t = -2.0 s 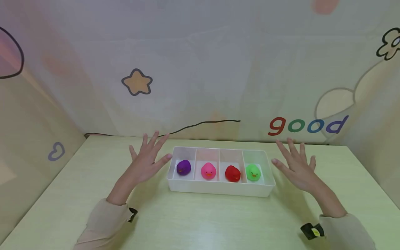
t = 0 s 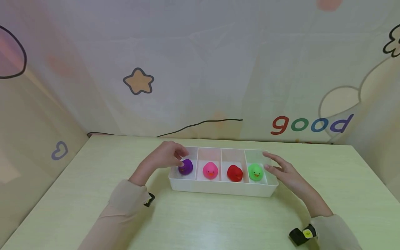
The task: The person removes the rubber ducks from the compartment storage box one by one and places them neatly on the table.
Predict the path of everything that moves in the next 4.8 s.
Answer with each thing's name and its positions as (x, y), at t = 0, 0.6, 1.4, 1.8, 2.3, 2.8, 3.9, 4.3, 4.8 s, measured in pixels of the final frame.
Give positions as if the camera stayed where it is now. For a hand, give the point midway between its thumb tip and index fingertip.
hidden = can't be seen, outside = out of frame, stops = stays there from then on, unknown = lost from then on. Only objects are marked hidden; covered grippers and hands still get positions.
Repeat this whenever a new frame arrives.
purple rubber duck: (186, 167) (186, 167) (187, 166) (188, 163) (182, 153) (167, 145) (164, 161) stops
left hand: (189, 158) (189, 162) (191, 163) (191, 159) (184, 149) (169, 142) (168, 156) (168, 157) (168, 154)

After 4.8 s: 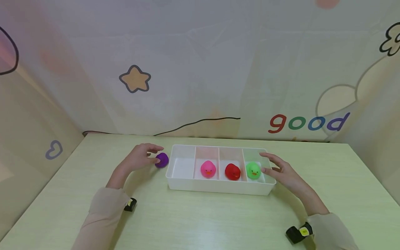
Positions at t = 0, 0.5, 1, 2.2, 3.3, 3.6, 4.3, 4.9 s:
pink rubber duck: (208, 169) (208, 169) (208, 169) (208, 169) (208, 168) (207, 166) (202, 158) (180, 152)
left hand: (165, 153) (174, 152) (189, 155) (212, 163) (211, 164) (210, 162) (203, 155) (182, 149)

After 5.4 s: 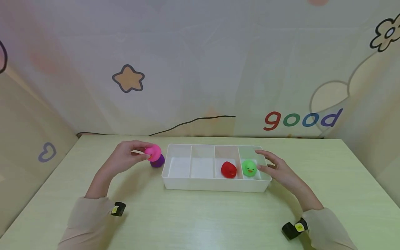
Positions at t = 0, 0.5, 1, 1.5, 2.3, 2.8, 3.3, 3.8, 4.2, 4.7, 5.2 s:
pink rubber duck: (153, 153) (142, 155) (142, 159) stops
left hand: (157, 149) (147, 152) (147, 154) (148, 154) (148, 152) (160, 149) (181, 150) (202, 155) (215, 157) (225, 160) (234, 164)

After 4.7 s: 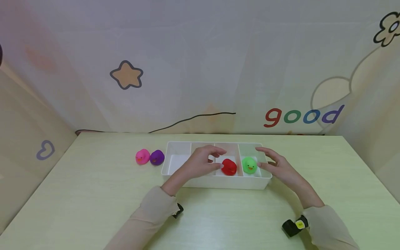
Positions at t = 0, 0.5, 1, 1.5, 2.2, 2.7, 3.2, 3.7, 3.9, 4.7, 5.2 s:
red rubber duck: (229, 167) (229, 167) (230, 167) (230, 166) (226, 160) (209, 154) (187, 150) (165, 149) (156, 149) (133, 151) (127, 155)
left hand: (225, 157) (234, 162) (233, 163) (231, 160) (227, 154) (211, 149) (189, 145) (167, 145) (159, 145) (138, 147) (133, 150)

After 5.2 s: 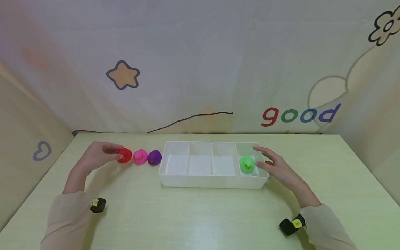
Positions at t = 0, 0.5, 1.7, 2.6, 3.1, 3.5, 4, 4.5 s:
left hand: (130, 150) (131, 152) (133, 149) (168, 148) (197, 148) (218, 149) (240, 154) (248, 157)

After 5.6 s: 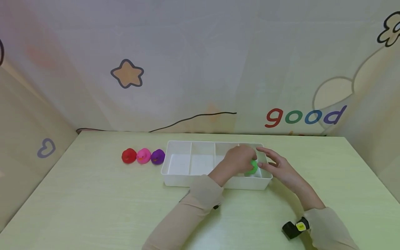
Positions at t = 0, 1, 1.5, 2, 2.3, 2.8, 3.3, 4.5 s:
green rubber duck: (251, 167) (250, 154) (226, 146) (198, 143) (182, 142) (158, 143) (135, 144) (111, 155)
left hand: (250, 162) (248, 150) (227, 143) (200, 140) (185, 139) (162, 139) (141, 139) (120, 150)

